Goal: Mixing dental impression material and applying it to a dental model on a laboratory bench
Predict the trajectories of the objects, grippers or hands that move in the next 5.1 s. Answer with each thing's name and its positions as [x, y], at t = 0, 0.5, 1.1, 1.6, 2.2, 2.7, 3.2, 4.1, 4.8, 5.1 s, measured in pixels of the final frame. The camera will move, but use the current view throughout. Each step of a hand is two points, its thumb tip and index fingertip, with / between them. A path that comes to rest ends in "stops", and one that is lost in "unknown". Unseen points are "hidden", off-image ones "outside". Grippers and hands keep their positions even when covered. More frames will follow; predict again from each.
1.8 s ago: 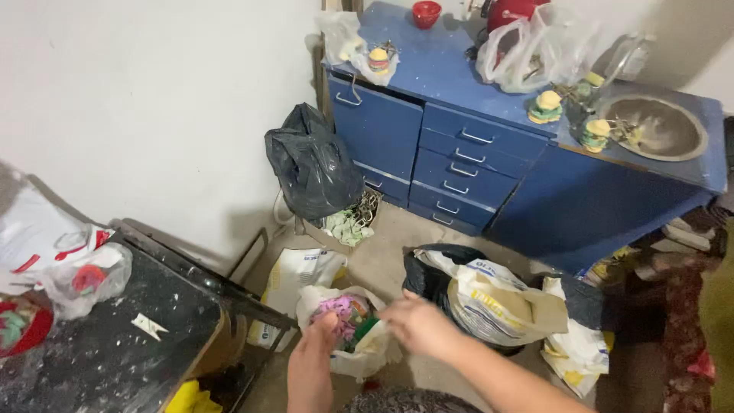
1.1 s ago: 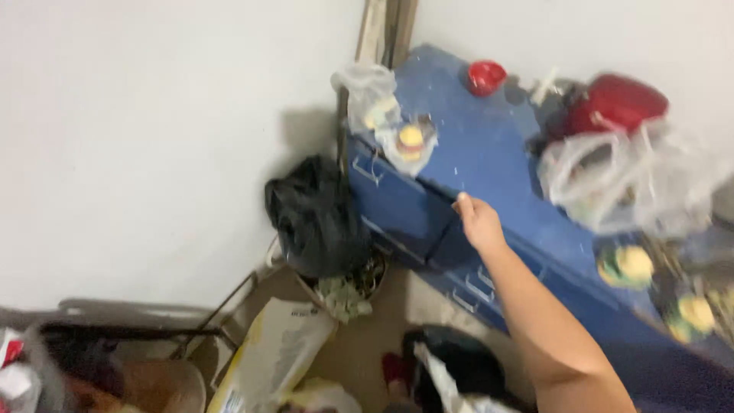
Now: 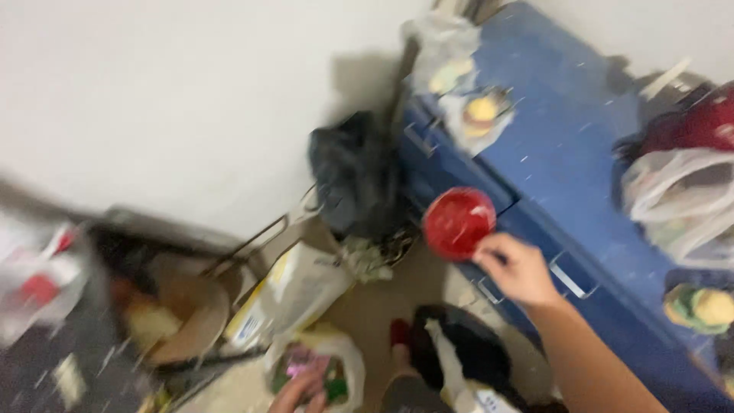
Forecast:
red mixing bowl: [460, 224] outside outside outside outside outside outside outside stops
white and red powder pouch: [25, 237] [25, 237] [25, 237] [25, 237] [25, 237] [25, 237] [25, 237] [25, 237] [1, 235] [49, 215]
left hand: [337, 397]/[333, 364] outside outside outside outside outside outside outside outside outside
right hand: [476, 257]/[476, 250] outside outside outside outside outside outside outside/[307, 380] outside outside/[186, 401]

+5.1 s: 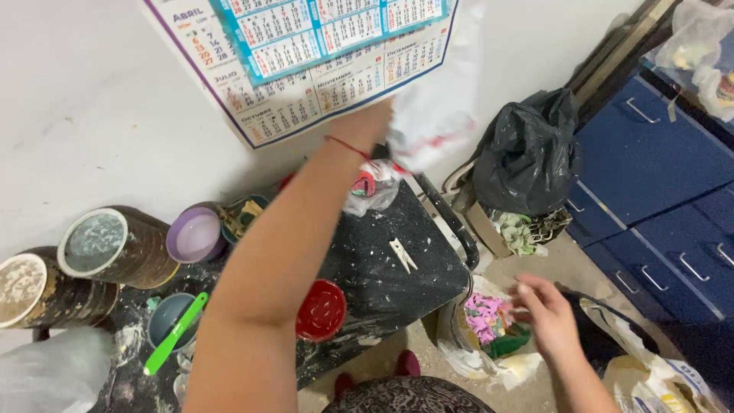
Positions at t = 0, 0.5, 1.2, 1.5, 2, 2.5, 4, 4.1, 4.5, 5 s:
white and red powder pouch: [436, 112] [482, 243] [371, 275] [378, 276] [435, 256] [410, 271] [380, 280] stops
left hand: [436, 110]/[427, 124] [409, 230]/[400, 240] [277, 374]/[264, 356] [275, 375]/[263, 358] [281, 331]/[275, 288] [307, 334]/[306, 301] [287, 312]/[280, 314] stops
right hand: [524, 290]/[516, 279] [502, 299]/[459, 279] [393, 322]/[365, 323] [411, 318]/[380, 320] [468, 318]/[438, 308] [445, 316]/[449, 287] [413, 323]/[428, 282] [413, 323]/[428, 282] [412, 313]/[424, 284] [431, 318]/[437, 275]

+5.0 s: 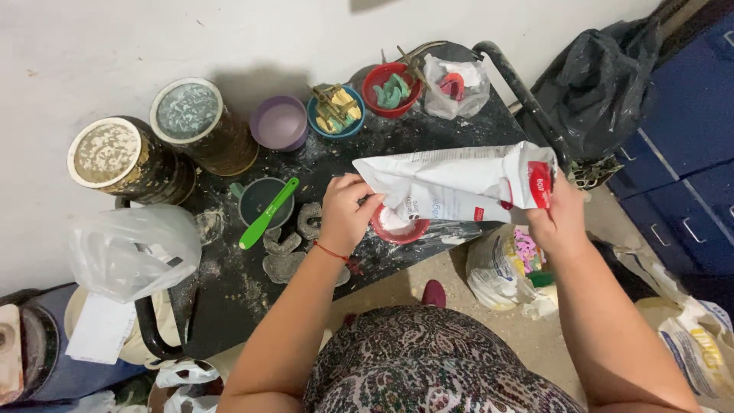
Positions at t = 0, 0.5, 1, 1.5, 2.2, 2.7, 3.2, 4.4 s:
red mixing bowl: [399, 219] [399, 219] [399, 219] [399, 219] [399, 219] [399, 219] [399, 219] [385, 234]
white and red powder pouch: [456, 184] [456, 179] [459, 177] [462, 176] [490, 184] [613, 113] outside [438, 14]
left hand: [382, 195]/[374, 199] [382, 193]/[375, 197] [383, 191]/[375, 195] [384, 189]/[376, 190] [430, 163]/[427, 158] [580, 62]/[585, 56] outside [359, 247]/[357, 234]
right hand: [533, 210]/[533, 175] [528, 193]/[532, 165] [536, 194]/[537, 163] [543, 195]/[540, 160] [532, 226]/[517, 218] [529, 245]/[522, 223] [619, 268]/[613, 255] [413, 227]/[411, 241]

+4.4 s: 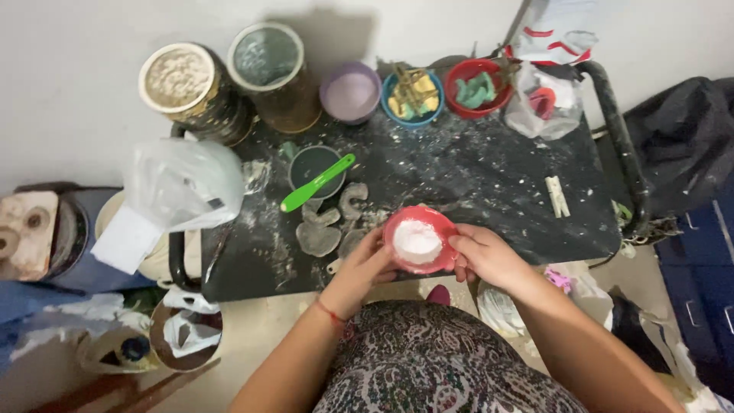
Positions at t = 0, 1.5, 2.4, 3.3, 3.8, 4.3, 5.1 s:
red mixing bowl: [420, 240] [374, 227] [419, 240] [405, 245] [405, 245] [400, 245] [308, 293]
purple bowl: [350, 92] [437, 176] [479, 228] [464, 223] [462, 224] [449, 210] [355, 104]
left hand: [391, 244]/[390, 229] [343, 238]/[352, 222] [394, 250]/[396, 226] [376, 255]/[380, 231] [374, 254]/[380, 230] [368, 252]/[374, 232] [270, 303]/[298, 265]
right hand: [449, 240]/[442, 253] [459, 224]/[477, 211] [498, 277]/[519, 271] [485, 271]/[506, 264] [486, 270]/[505, 266] [476, 254]/[494, 247] [363, 137]/[369, 131]

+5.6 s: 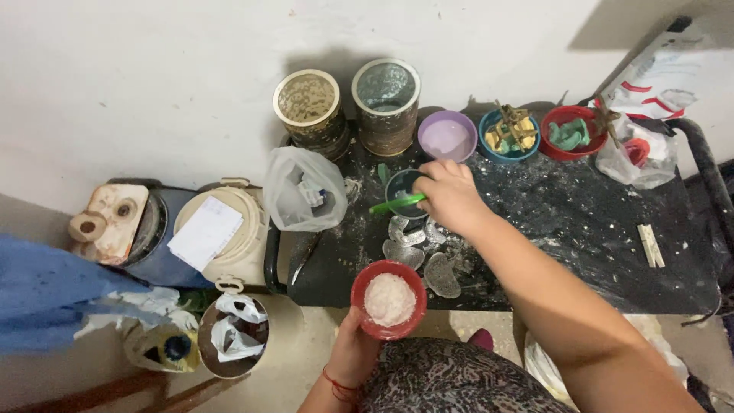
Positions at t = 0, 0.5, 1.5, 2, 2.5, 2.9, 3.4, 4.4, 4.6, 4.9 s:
red mixing bowl: [388, 299] [483, 274] [530, 278] [525, 285] [506, 276] [499, 273] [494, 272] [419, 259] [403, 265] [407, 257]
purple bowl: [447, 137] [447, 137] [447, 137] [447, 137] [447, 137] [447, 137] [447, 137] [447, 137] [443, 138] [465, 152]
green spatula: [401, 203] [542, 269] [566, 295] [550, 278] [545, 293] [533, 295] [504, 285] [460, 274] stops
left hand: [356, 305]/[380, 279] [451, 256]/[480, 249] [506, 246]/[537, 248] [500, 246]/[530, 248] [477, 242]/[506, 244] [475, 239]/[501, 245] [475, 234]/[498, 244] [382, 245]/[406, 230] [366, 254]/[396, 240] [370, 244]/[398, 229]
right hand: [421, 207]/[415, 196] [576, 282]/[556, 258] [586, 297]/[584, 307] [573, 278]/[571, 287] [564, 290]/[562, 298] [555, 291]/[553, 298] [529, 280]/[530, 289] [450, 181]/[461, 148] [437, 170]/[448, 160] [466, 196]/[483, 183]

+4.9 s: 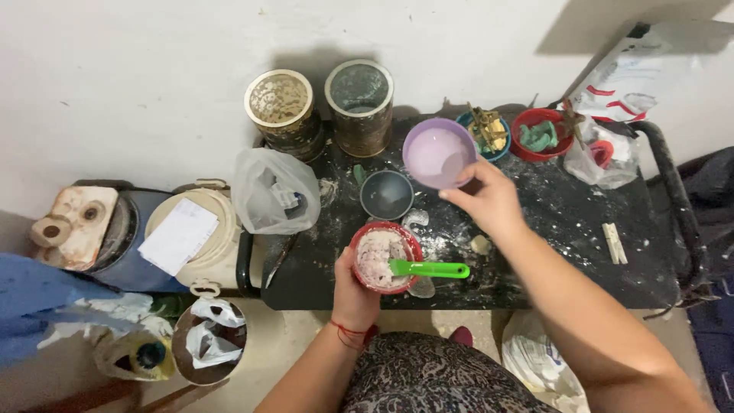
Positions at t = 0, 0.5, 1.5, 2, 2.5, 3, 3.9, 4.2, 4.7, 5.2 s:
red mixing bowl: [385, 257] [440, 261] [447, 266] [450, 267] [414, 275] [382, 280] [464, 252] [480, 253] [491, 256] [501, 257]
purple bowl: [440, 153] [503, 223] [502, 241] [504, 234] [437, 163] [420, 132] stops
green spatula: [429, 270] [429, 270] [429, 270] [429, 270] [429, 270] [429, 270] [503, 245] [504, 257] [514, 242] [520, 248]
left hand: [348, 244]/[376, 229] [406, 238]/[431, 225] [418, 246]/[447, 236] [417, 246]/[447, 237] [374, 253]/[407, 244] [336, 267]/[383, 252] [442, 231]/[460, 217] [458, 229]/[477, 216] [471, 229]/[487, 216] [487, 227]/[498, 217]
right hand: [442, 196]/[459, 183] [520, 270]/[541, 255] [525, 283]/[550, 280] [524, 276]/[548, 270] [446, 193]/[454, 187] [421, 157]/[427, 155] [514, 253]/[528, 261] [513, 261]/[521, 266] [517, 251]/[522, 248] [529, 250]/[531, 246]

